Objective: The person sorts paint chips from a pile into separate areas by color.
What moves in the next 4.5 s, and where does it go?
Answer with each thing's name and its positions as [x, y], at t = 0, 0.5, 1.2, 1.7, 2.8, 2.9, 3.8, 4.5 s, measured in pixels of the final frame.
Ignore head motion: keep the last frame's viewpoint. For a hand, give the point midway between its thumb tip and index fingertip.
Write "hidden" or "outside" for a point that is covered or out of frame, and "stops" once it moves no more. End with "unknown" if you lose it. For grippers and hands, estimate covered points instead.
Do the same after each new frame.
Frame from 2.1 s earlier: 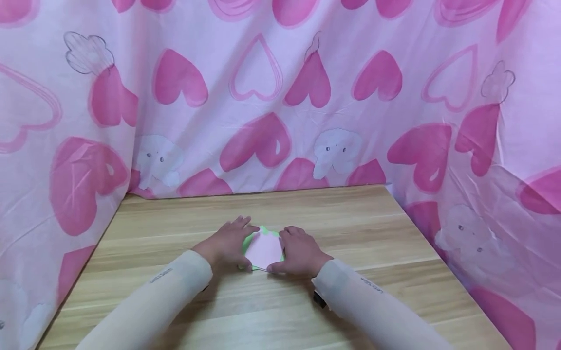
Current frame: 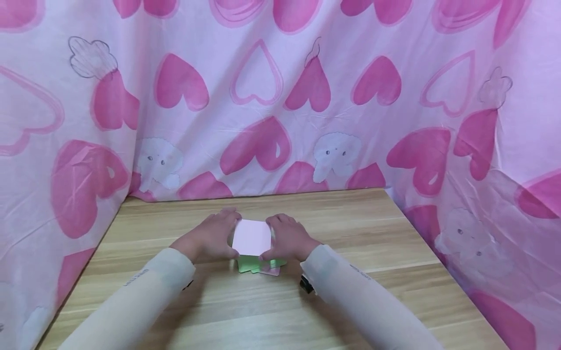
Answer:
pink paint chip: [252, 237] [221, 238] [184, 254] [178, 262] [190, 263] stops
green paint chip: [251, 262] [251, 262] [251, 262] [251, 262] [251, 262] [251, 262] [260, 254] [267, 244]
left hand: [239, 238] [207, 240] [170, 259] [167, 265] [209, 246] [216, 244] [242, 259] [251, 248]
right hand: [262, 241] [231, 240] [196, 258] [191, 266] [225, 236] [234, 235] [264, 252] [272, 246]

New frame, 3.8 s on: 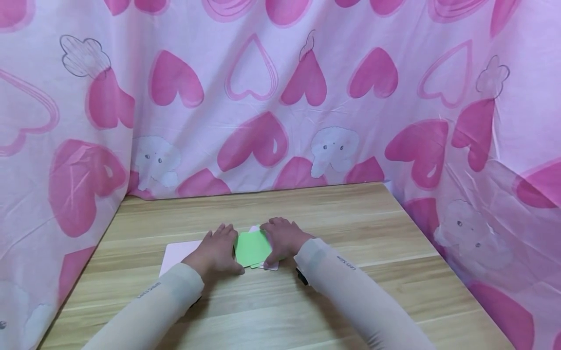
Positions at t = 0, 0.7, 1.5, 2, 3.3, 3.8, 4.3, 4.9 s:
green paint chip: [253, 249] [262, 239] [307, 235] [318, 244] stops
pink paint chip: [265, 239] [265, 239] [265, 239] [265, 239] [263, 246] [261, 247] [260, 245] [251, 240]
left hand: [240, 255] [249, 244] [296, 237] [307, 245] [250, 244] [250, 244] [249, 245] [240, 241]
right hand: [262, 248] [270, 242] [316, 239] [327, 248] [275, 251] [270, 254] [270, 252] [262, 246]

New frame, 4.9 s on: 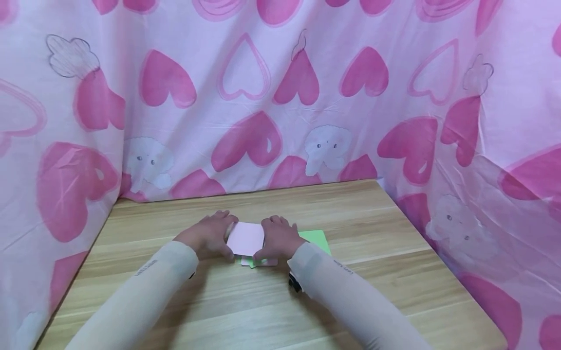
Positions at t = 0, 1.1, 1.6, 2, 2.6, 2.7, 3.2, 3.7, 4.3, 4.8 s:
pink paint chip: [246, 239] [197, 248] [176, 256] [169, 260] [169, 260] [168, 260] [174, 262] stops
left hand: [236, 240] [188, 251] [167, 261] [160, 265] [162, 263] [163, 262] [180, 256] [215, 253] [244, 251] [248, 252]
right hand: [257, 245] [213, 253] [191, 260] [185, 264] [187, 263] [186, 263] [207, 247] [248, 238] [267, 243] [269, 245]

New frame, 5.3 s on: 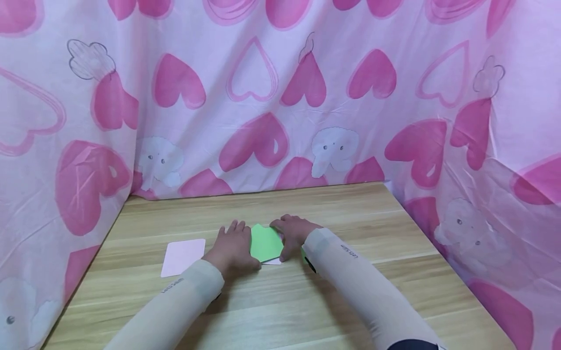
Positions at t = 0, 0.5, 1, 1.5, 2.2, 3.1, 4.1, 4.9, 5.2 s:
green paint chip: [266, 244] [280, 238] [301, 237] [315, 244] [321, 246] [315, 246] stops
pink paint chip: [273, 262] [273, 262] [273, 262] [273, 262] [273, 262] [273, 262] [258, 247] [231, 237] [215, 240]
left hand: [255, 248] [268, 242] [290, 240] [305, 246] [309, 249] [271, 235] [253, 251] [226, 240] [209, 243]
right hand: [275, 244] [290, 240] [312, 240] [326, 247] [330, 250] [302, 241] [274, 252] [247, 240] [231, 243]

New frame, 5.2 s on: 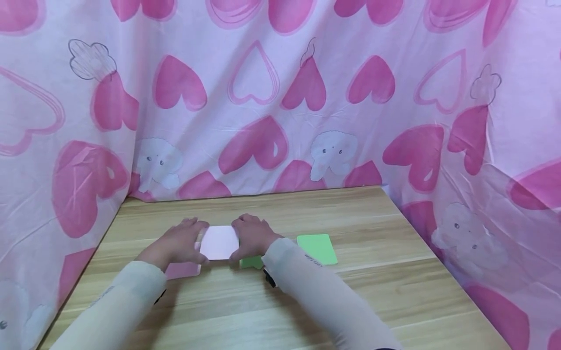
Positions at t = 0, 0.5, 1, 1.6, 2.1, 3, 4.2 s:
pink paint chip: [219, 242] [187, 253] [173, 259] stops
green paint chip: [252, 262] [252, 262] [252, 262] [252, 262] [252, 262] [248, 248] [267, 237]
left hand: [208, 246] [178, 258] [168, 263] [176, 259] [205, 252] [246, 247] [257, 236]
right hand: [230, 246] [203, 257] [192, 262] [195, 255] [238, 243] [261, 252] [273, 239]

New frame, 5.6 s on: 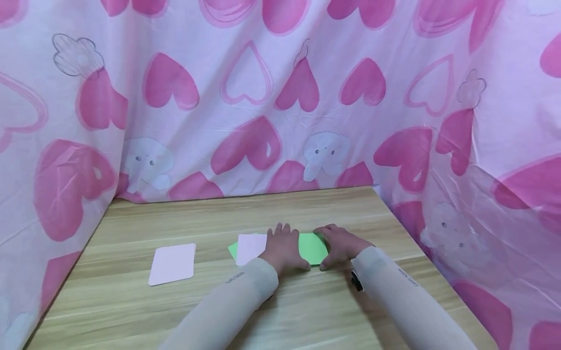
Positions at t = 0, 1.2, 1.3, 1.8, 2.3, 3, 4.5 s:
pink paint chip: [252, 248] [252, 248] [252, 248] [254, 251] [252, 251] [252, 254] [201, 257]
left hand: [304, 251] [257, 241] [251, 242] [242, 253] [243, 252] [244, 254] [185, 260]
right hand: [317, 252] [287, 243] [280, 244] [265, 253] [265, 255] [264, 254] [210, 259]

